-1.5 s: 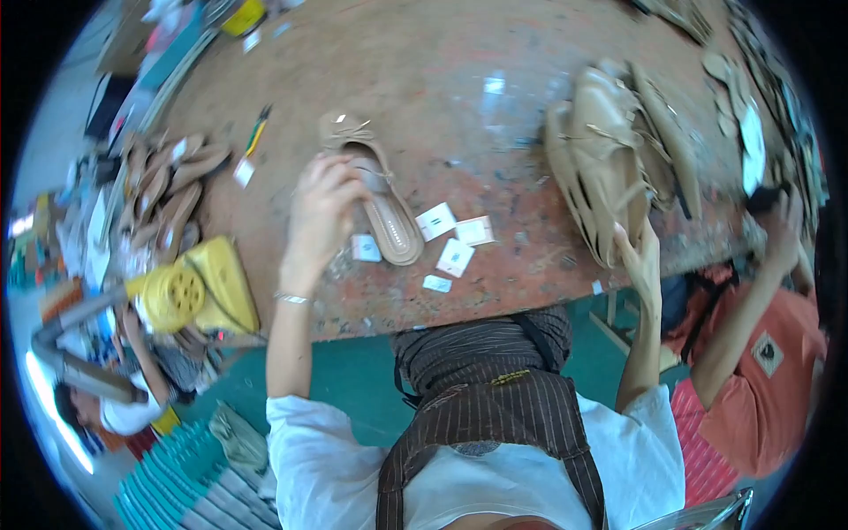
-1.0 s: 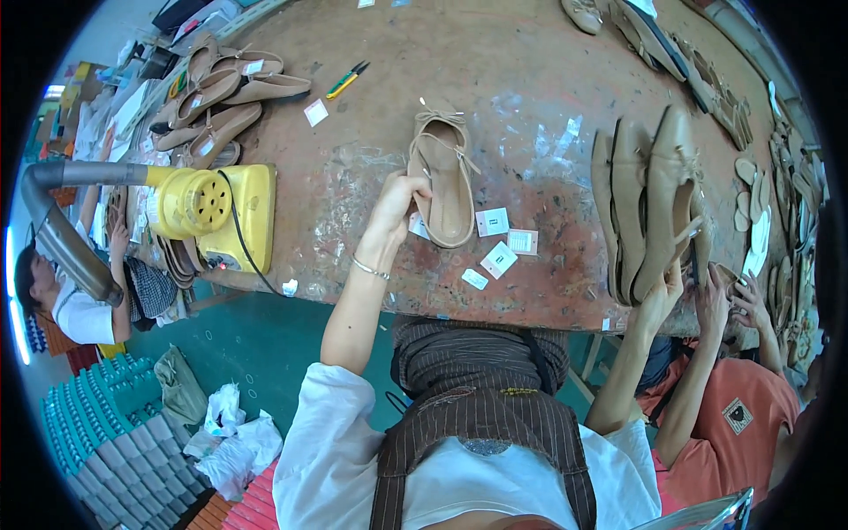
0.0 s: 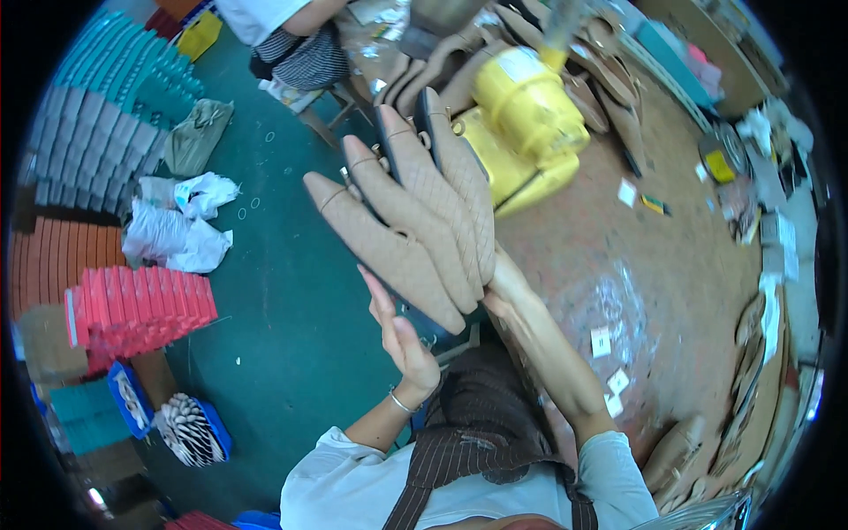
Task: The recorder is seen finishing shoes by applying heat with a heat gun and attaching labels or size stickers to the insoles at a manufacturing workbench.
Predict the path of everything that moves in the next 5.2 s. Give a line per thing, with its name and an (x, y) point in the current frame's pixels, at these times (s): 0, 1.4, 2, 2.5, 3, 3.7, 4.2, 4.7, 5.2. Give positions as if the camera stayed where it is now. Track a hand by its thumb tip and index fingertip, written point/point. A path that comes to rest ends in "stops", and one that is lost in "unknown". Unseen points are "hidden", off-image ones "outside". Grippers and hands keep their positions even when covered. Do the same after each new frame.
stack of four beige flats: (413, 219) (361, 171) (379, 169) (396, 141) (353, 131) (493, 267) (587, 246) (574, 245) (574, 245)
stack of three beige flats: hidden hidden hidden hidden hidden (731, 401) (716, 379) (752, 328) (696, 329)
left hand: (397, 317)/(365, 274) (334, 268)/(317, 238) (366, 204)/(380, 187) (376, 155)/(398, 143) (324, 154)/(360, 125) (479, 320)/(464, 249) (559, 283)/(585, 231) (673, 368)/(666, 367) (672, 359)/(663, 340)
right hand: (457, 237)/(446, 223) (407, 174)/(398, 160) (506, 303)/(497, 289) (608, 323)/(603, 314) (610, 323)/(606, 311) (700, 427)/(709, 419) (705, 418)/(711, 416) (752, 381)/(750, 380) (718, 342)/(730, 333)

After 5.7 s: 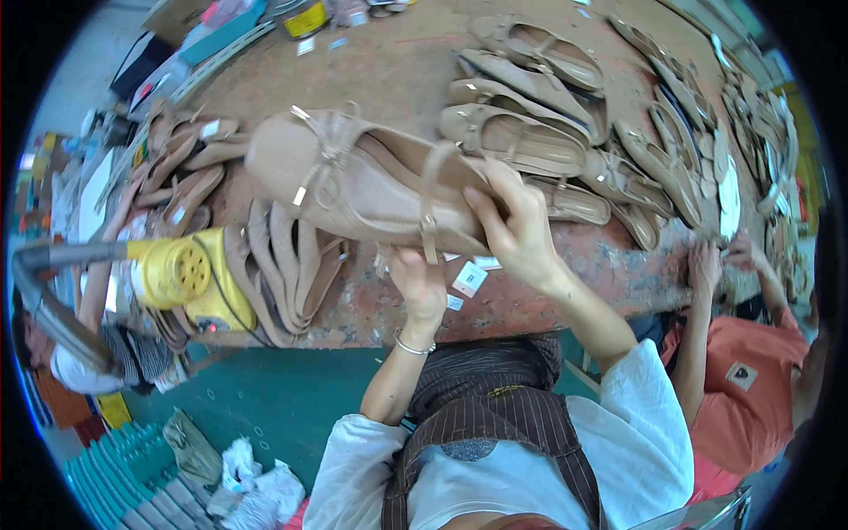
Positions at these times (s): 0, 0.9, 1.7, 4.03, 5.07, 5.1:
stack of three beige flats: (378, 185) (213, 397) (168, 379) hidden hidden hidden
stack of beige flats: hidden hidden hidden (529, 93) (380, 168) (370, 179)
left hand: (400, 259)/(404, 212) (222, 424)/(223, 389) (182, 400)/(177, 366) (240, 144)/(234, 129) (416, 215)/(385, 184) (399, 225)/(370, 196)
right hand: (475, 192)/(466, 167) (374, 329)/(357, 330) (384, 276)/(368, 274) (568, 122)/(577, 125) (505, 207)/(506, 192) (516, 196)/(516, 179)

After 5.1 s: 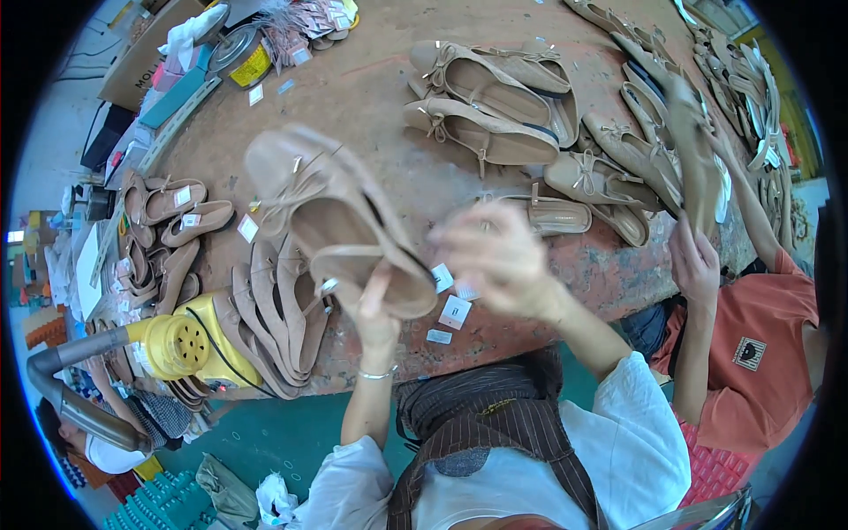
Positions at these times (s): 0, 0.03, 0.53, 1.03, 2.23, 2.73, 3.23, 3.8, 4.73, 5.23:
stack of beige flats: (338, 225) (330, 237) (306, 305) (278, 351) (188, 466) (179, 459) (186, 462) (198, 447) (277, 445) (100, 271)
left hand: (382, 268)/(348, 238) (368, 279)/(336, 251) (325, 325)/(313, 298) (334, 359)/(298, 346) (226, 465)/(214, 466) (204, 462)/(195, 468) (222, 467)/(213, 469) (231, 451)/(226, 428) (250, 450)/(247, 417) (104, 299)/(110, 288)
right hand: (470, 246)/(467, 234) (478, 234)/(474, 218) (501, 122)/(505, 115) (380, 289)/(369, 281) (214, 417)/(210, 429) (197, 413)/(200, 428) (211, 425)/(210, 430) (263, 420)/(252, 421) (446, 224)/(431, 212) (608, 154)/(621, 134)

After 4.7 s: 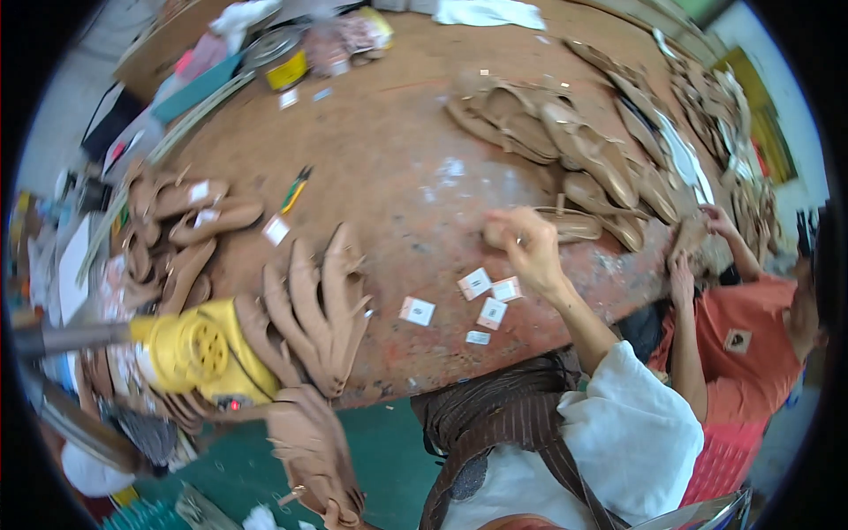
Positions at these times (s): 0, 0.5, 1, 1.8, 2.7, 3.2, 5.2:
stack of beige flats: (315, 457) (107, 250) (168, 220) (168, 260) hidden hidden hidden
stack of three beige flats: hidden (588, 161) (520, 126) (398, 195) (410, 233) (403, 285) (209, 466)
beige flat with bow: hidden hidden hidden (562, 105) (562, 105) (537, 109) hidden
left hand: (280, 465)/(277, 428) (108, 282)/(115, 272) (186, 205)/(169, 199) (403, 253)/(390, 222) (389, 297)/(378, 265) (367, 317)/(384, 291) (234, 513)/(212, 495)
right hand: (501, 234)/(488, 223) (619, 183)/(629, 166) (572, 135)/(572, 124) (461, 196)/(454, 191) (470, 224)/(470, 206) (560, 106)/(566, 96) (212, 425)/(222, 448)

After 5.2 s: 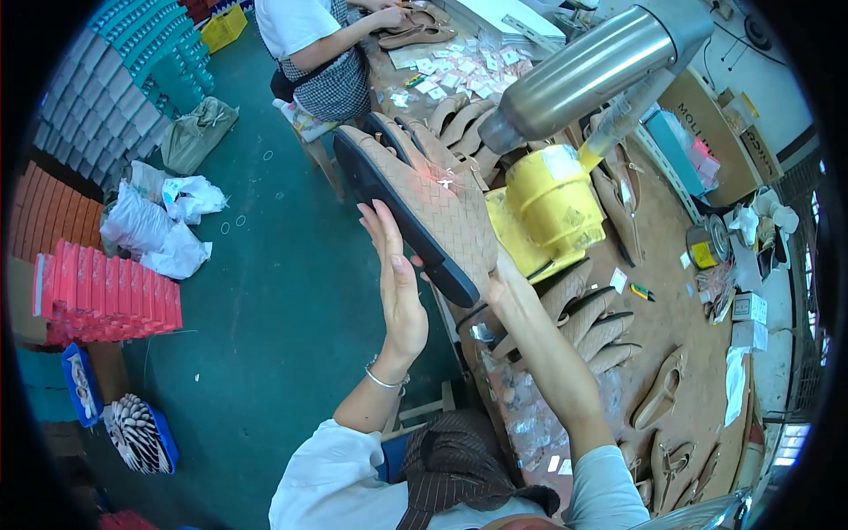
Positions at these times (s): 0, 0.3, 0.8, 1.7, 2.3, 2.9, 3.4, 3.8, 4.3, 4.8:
stack of three beige flats: (421, 205) (396, 206) (428, 245) (406, 186) (548, 207) (602, 112) hidden hidden hidden hidden
beige flat with bow: hidden hidden hidden hidden (670, 477) (649, 465) (678, 439) (675, 424) stops
stack of three beige flats: hidden hidden hidden hidden (661, 527) (661, 527) (661, 527) (661, 527) (645, 520) (663, 472)
left hand: (393, 259)/(377, 203) (368, 275)/(345, 225) (424, 293)/(423, 272) (393, 211)/(466, 204) (535, 174)/(535, 173) (608, 114)/(601, 102) (638, 398)/(649, 382) (597, 418)/(611, 404) (589, 437)/(603, 425) (600, 478)/(622, 445)
right hand: (463, 212)/(423, 217) (444, 215)/(427, 205) (462, 343)/(493, 279) (608, 395)/(604, 384) (653, 489)/(666, 479) (657, 486)/(661, 481) (669, 474)/(672, 469) (634, 496)/(646, 486) outside (640, 492)/(639, 489)

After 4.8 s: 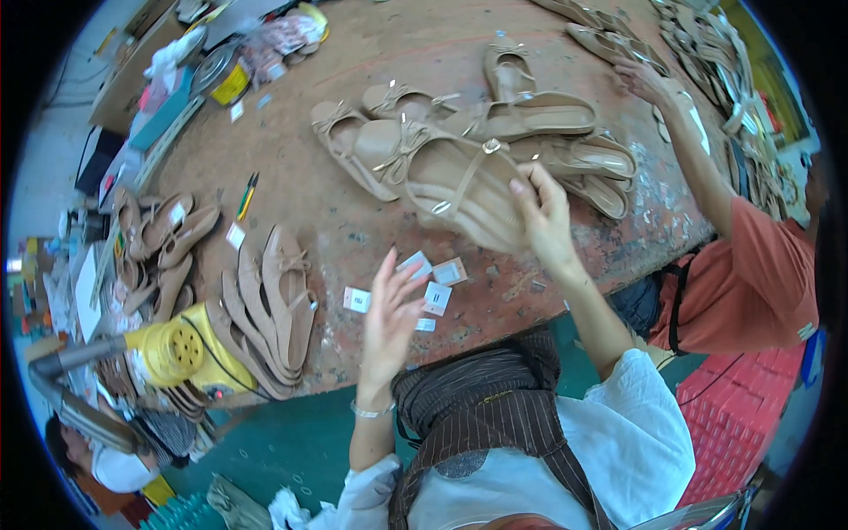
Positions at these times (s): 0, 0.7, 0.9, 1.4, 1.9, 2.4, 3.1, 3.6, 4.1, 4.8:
stack of three beige flats: (444, 183) (351, 307) (338, 311) (329, 301) (244, 323) (224, 464) (182, 457) (197, 468) (193, 441) (242, 430)
beige flat with bow: (523, 119) (481, 193) (437, 101) hidden hidden hidden hidden hidden hidden hidden
left hand: (423, 305)/(394, 251) (350, 335)/(336, 313) (347, 340)/(329, 317) (343, 327)/(320, 308) (320, 374)/(264, 346) (266, 484)/(252, 478) (212, 477)/(200, 467) (223, 455)/(220, 453) (222, 456)/(212, 431) (221, 368)/(216, 358)
right hand: (513, 184)/(509, 182) (520, 174)/(513, 167) (461, 106)/(448, 103) (389, 148)/(403, 134) (346, 307)/(339, 274) (254, 414)/(262, 421) (201, 416)/(206, 423) (219, 446)/(212, 432) (293, 351)/(288, 351) (423, 191)/(411, 177)

